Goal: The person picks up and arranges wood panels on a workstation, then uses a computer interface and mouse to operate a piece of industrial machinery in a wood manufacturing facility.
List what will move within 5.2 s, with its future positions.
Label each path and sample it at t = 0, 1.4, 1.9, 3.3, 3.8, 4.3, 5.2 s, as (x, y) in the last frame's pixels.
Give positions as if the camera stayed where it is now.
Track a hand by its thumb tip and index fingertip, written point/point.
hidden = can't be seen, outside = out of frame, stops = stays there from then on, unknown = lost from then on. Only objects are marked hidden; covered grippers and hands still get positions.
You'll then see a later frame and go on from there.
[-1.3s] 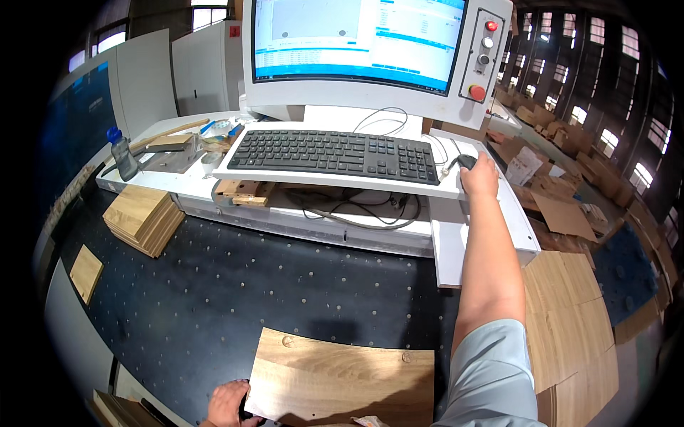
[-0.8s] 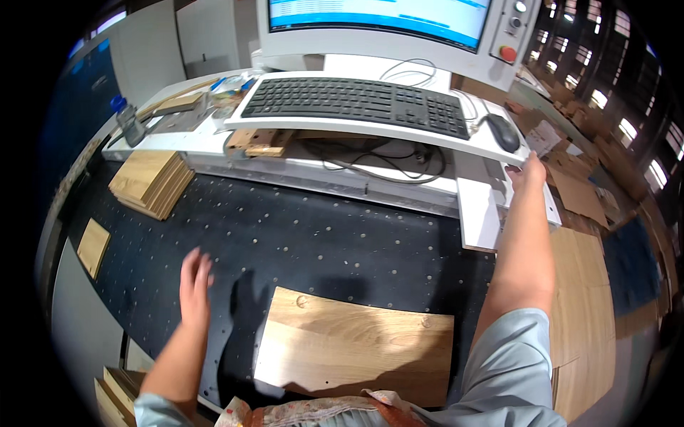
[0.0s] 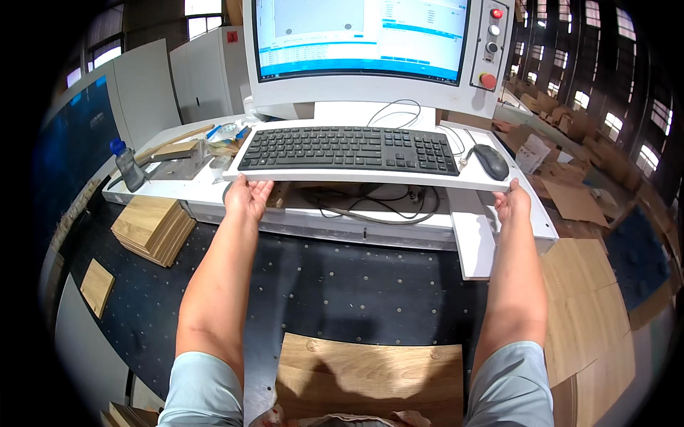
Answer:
black computer mouse: (491, 161) (491, 161) (491, 161) (495, 166) (489, 166) (507, 168) (499, 168)
white control console with monitor and keyboard tray: (363, 126) (329, 129) (287, 117) stops
left hand: (239, 174)/(254, 172) (183, 195)/(194, 196) (229, 411)/(225, 400) (214, 426)/(200, 411) stops
right hand: (515, 178)/(505, 183) (540, 204)/(524, 206) (518, 172)/(550, 152) (489, 177)/(509, 158) (485, 178)/(506, 154) (503, 179)/(522, 162) (494, 180)/(514, 156)

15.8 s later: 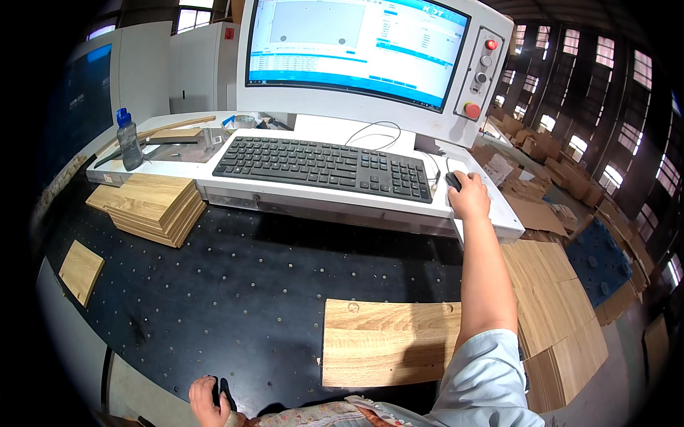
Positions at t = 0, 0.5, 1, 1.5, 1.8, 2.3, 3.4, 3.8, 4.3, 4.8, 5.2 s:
black computer mouse: (454, 181) (455, 181) (455, 180) (454, 182) (454, 181) (454, 181) hidden (455, 181) (455, 180) (340, 265) hidden
left hand: (222, 399)/(211, 384) (222, 399)/(212, 384) (221, 400)/(211, 384) (222, 400)/(211, 383) (221, 399)/(211, 384) (221, 400)/(212, 384) (221, 400)/(212, 384) (220, 399)/(211, 384) (222, 398)/(214, 383) (232, 410)/(224, 391) (122, 415)/(121, 411)

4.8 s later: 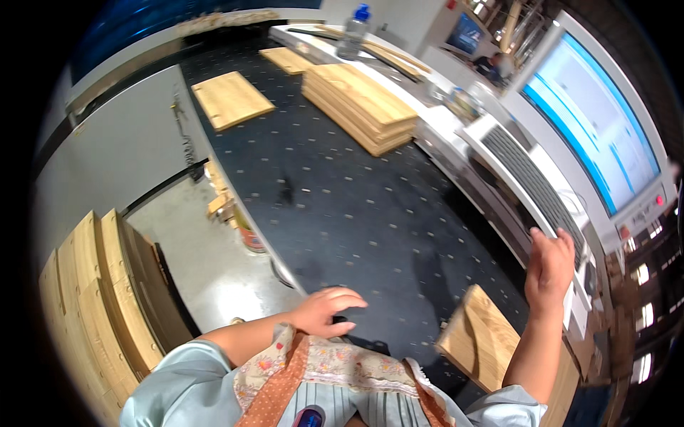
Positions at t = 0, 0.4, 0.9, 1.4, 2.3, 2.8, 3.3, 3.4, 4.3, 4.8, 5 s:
wood panel with drilled hinge holes: (286, 60) (286, 60) (286, 60) (285, 57) (233, 93) (237, 104) (236, 109) stops
plain wood panel: (363, 94) (363, 94) (363, 94) (363, 94) (363, 94) (362, 94) (347, 94) (315, 82) (241, 38) (256, 57) (254, 53)
left hand: (346, 324)/(357, 304) (171, 248)/(173, 244) (150, 209)/(152, 207) (162, 129)/(164, 128) (213, 89)/(227, 78) (210, 95)/(224, 81) (230, 71)/(240, 66) (242, 68)/(251, 71) (229, 47)/(236, 48) (240, 50)/(238, 54) (244, 48)/(246, 42)
right hand: (540, 248)/(536, 232) (294, 190)/(282, 170) (277, 85)/(282, 86) (293, 81)/(294, 79) (259, 102)/(271, 92) (322, 85)/(341, 87) (325, 102)/(332, 91) (297, 89)/(301, 79) (255, 30)/(262, 21) (267, 104)/(280, 103) (242, 157)/(250, 164)

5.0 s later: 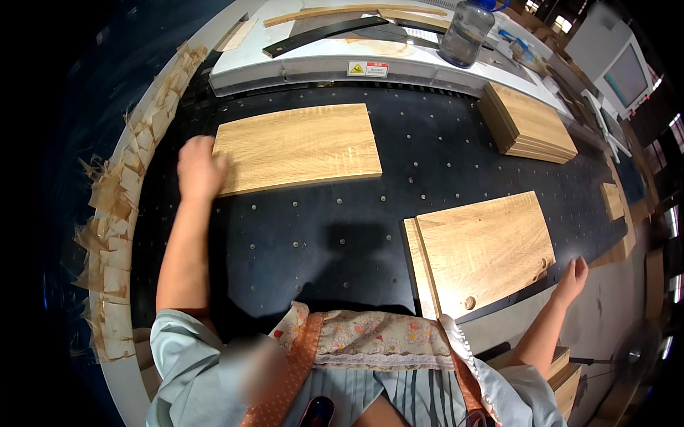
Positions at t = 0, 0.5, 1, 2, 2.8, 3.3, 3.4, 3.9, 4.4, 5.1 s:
wood panel with drilled hinge holes: (486, 252) (486, 252) (495, 248) (494, 252) (476, 254) (476, 248) (480, 251) (512, 243) stops
plain wood panel: (297, 147) (283, 144) (259, 137) (244, 116) (256, 115) (253, 113) (256, 114) (528, 222) hidden hidden
left hand: (227, 161)/(216, 147) (330, 185)/(327, 156) (321, 165)/(319, 139) (270, 135)/(268, 117) (284, 135)/(275, 112) (274, 129)/(267, 109) (277, 137)/(273, 120) (529, 244)/(533, 216) (599, 310)/(600, 318) (607, 243)/(606, 243)
right hand: (572, 260)/(578, 255) (553, 268)/(558, 269) (554, 265)/(559, 269) (551, 266)/(559, 270) (548, 265)/(553, 269) (544, 261)/(552, 266) (542, 264)/(549, 268) (565, 317)/(561, 318) (598, 301)/(599, 299) (630, 232)/(631, 231)

